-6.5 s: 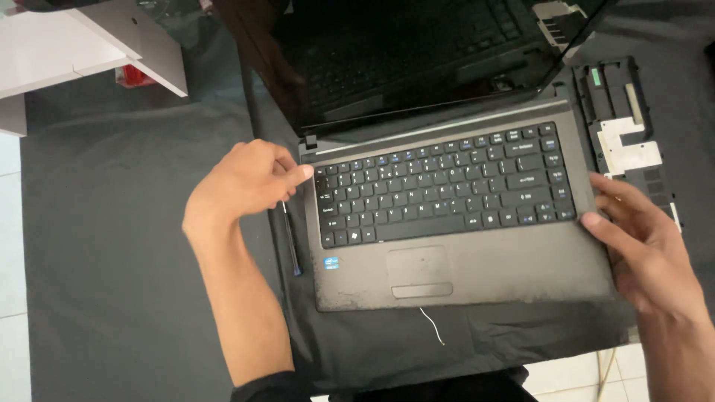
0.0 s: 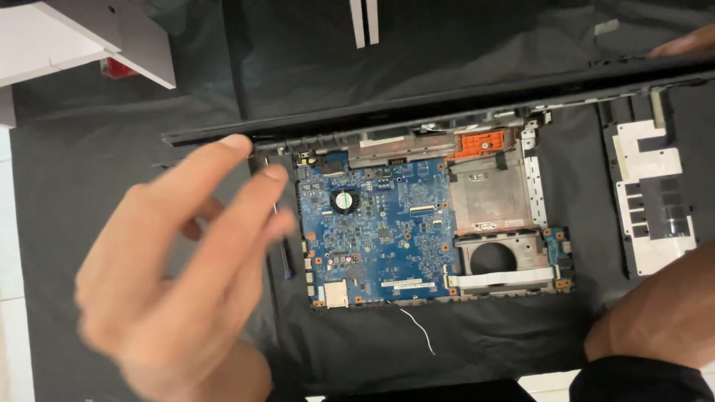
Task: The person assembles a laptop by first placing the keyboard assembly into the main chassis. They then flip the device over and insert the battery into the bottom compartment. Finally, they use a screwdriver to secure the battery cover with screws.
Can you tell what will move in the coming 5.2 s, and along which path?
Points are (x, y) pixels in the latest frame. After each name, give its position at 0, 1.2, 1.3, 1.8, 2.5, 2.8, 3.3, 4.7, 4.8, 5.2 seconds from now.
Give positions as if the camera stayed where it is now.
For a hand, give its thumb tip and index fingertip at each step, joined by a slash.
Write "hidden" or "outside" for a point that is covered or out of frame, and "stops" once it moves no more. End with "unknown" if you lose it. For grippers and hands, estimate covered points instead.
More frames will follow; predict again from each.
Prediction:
black Acer laptop: (430, 140) (435, 192) (429, 193) (438, 203) (436, 225) (437, 233) (432, 234) (438, 225) (438, 226) (429, 219)
left hand: (285, 202)/(260, 165) (327, 315)/(334, 296) (326, 315)/(335, 298) (344, 315)/(341, 296) (335, 323)/(333, 323) (315, 343)/(317, 329) (357, 308)/(326, 241) (334, 317)/(305, 257) (321, 295)/(293, 241) (278, 179)/(250, 165)

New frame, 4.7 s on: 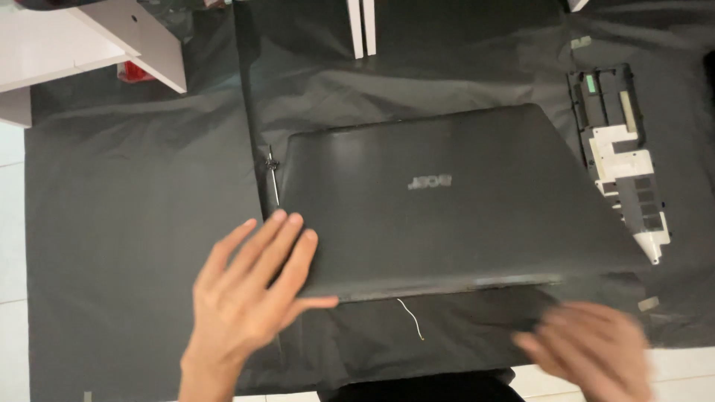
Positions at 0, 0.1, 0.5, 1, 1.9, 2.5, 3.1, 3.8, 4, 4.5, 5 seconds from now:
black Acer laptop: (433, 201) (434, 199) (425, 196) (415, 169) (410, 163) (419, 172) (436, 188) (443, 197) (439, 196) (434, 200) (427, 207)
left hand: (336, 292)/(308, 233) (325, 267)/(298, 215) (288, 149)/(260, 137) (258, 35)/(222, 45) (242, 5)/(224, 5) (285, 90)/(251, 79) (299, 202)/(292, 192) (317, 238)/(319, 241) (316, 245)/(319, 247) (346, 283)/(325, 249) (347, 291)/(329, 252)
right hand: (521, 345)/(545, 329) (465, 320)/(473, 291) (386, 304)/(355, 239) (342, 281)/(327, 207) (290, 216)/(289, 148) (293, 215)/(295, 149) (300, 229)/(313, 191) (352, 199)/(356, 174) (359, 201)/(361, 176) (336, 237)/(336, 203) (353, 284)/(348, 248)

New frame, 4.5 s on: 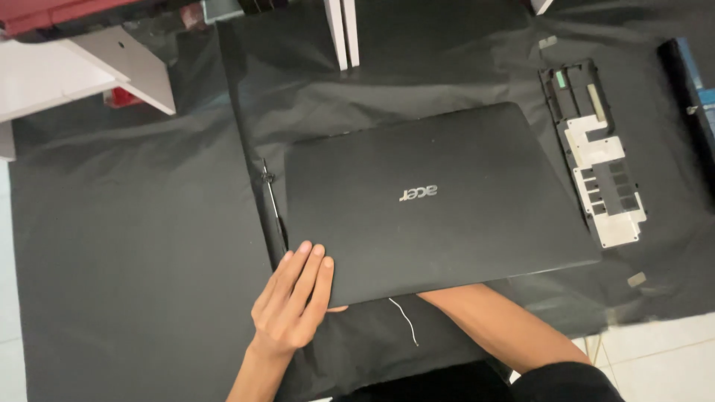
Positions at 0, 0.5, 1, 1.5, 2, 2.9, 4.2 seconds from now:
black Acer laptop: (425, 203) (419, 209) (416, 209) (408, 213) (409, 211) (420, 187) (436, 205)
left hand: (350, 288)/(327, 257) (351, 297)/(330, 261) (346, 303)/(334, 267) (343, 311)/(327, 272) (310, 171)/(265, 154) (243, 212)/(202, 163) (219, 229)/(259, 176)
right hand: (333, 248)/(330, 215) (354, 291)/(347, 256) (395, 346)/(378, 298) (504, 168)/(512, 148) (486, 127)/(507, 109) (631, 121)/(635, 93) (274, 241)/(274, 189)

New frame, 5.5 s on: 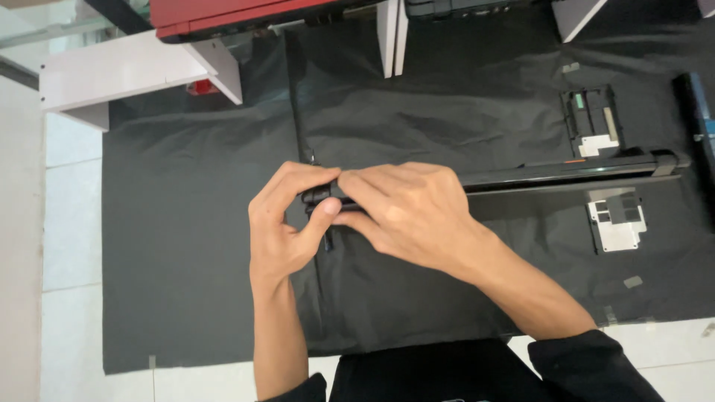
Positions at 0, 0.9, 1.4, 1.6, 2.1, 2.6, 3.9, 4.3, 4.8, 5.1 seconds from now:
black Acer laptop: (486, 184) (487, 182) (491, 185) (487, 182) (497, 178) (494, 179) (498, 185) (495, 183) (496, 184) (509, 194)
left hand: (338, 199)/(330, 173) (281, 188)/(321, 182) (273, 201)/(329, 177) (287, 216)/(327, 191) (323, 174)/(337, 162) (417, 157)/(405, 173) (483, 168)/(463, 155) (584, 171)/(566, 151) (577, 177)/(574, 146) (346, 168)/(345, 143)
right hand: (337, 218)/(347, 186) (352, 212)/(374, 184) (353, 206)/(371, 175) (352, 205)/(372, 177) (357, 205)/(375, 170) (420, 200)/(444, 161) outside/(623, 134) (624, 149)/(626, 138) (658, 130)/(625, 137) outside/(638, 149)

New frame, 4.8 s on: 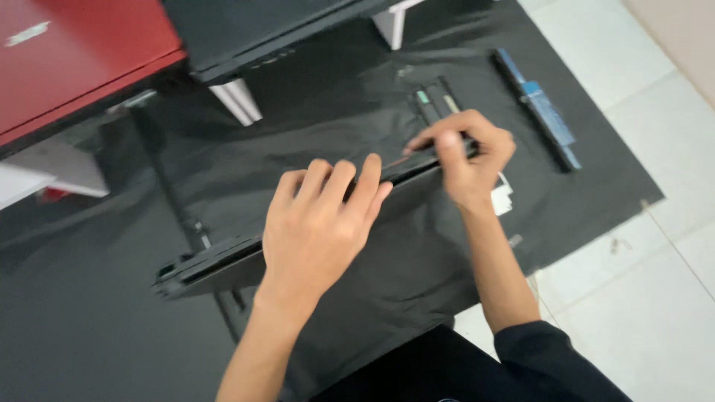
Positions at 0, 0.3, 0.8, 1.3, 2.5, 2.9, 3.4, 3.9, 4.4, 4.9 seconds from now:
black Acer laptop: (330, 212) (340, 220) (345, 223) (361, 228) (352, 273) (346, 286) (330, 254) (326, 265) (351, 232) (368, 251)
left hand: (384, 189)/(370, 164) (149, 259)/(160, 225) (154, 301)/(215, 251) (184, 305)/(207, 258) (204, 272)/(228, 256) (207, 263)/(233, 258) (196, 237)/(223, 243) (203, 266)/(197, 255) (228, 310)/(235, 299) (272, 277)/(288, 296)
right hand: (440, 127)/(429, 134) (483, 118)/(451, 138) (498, 144)/(450, 152) (566, 154)/(492, 161) (452, 175)/(433, 178) (430, 182)/(420, 182) (403, 160)/(397, 164) (439, 173)/(422, 168) (430, 197)/(422, 186) (420, 180)/(414, 170)

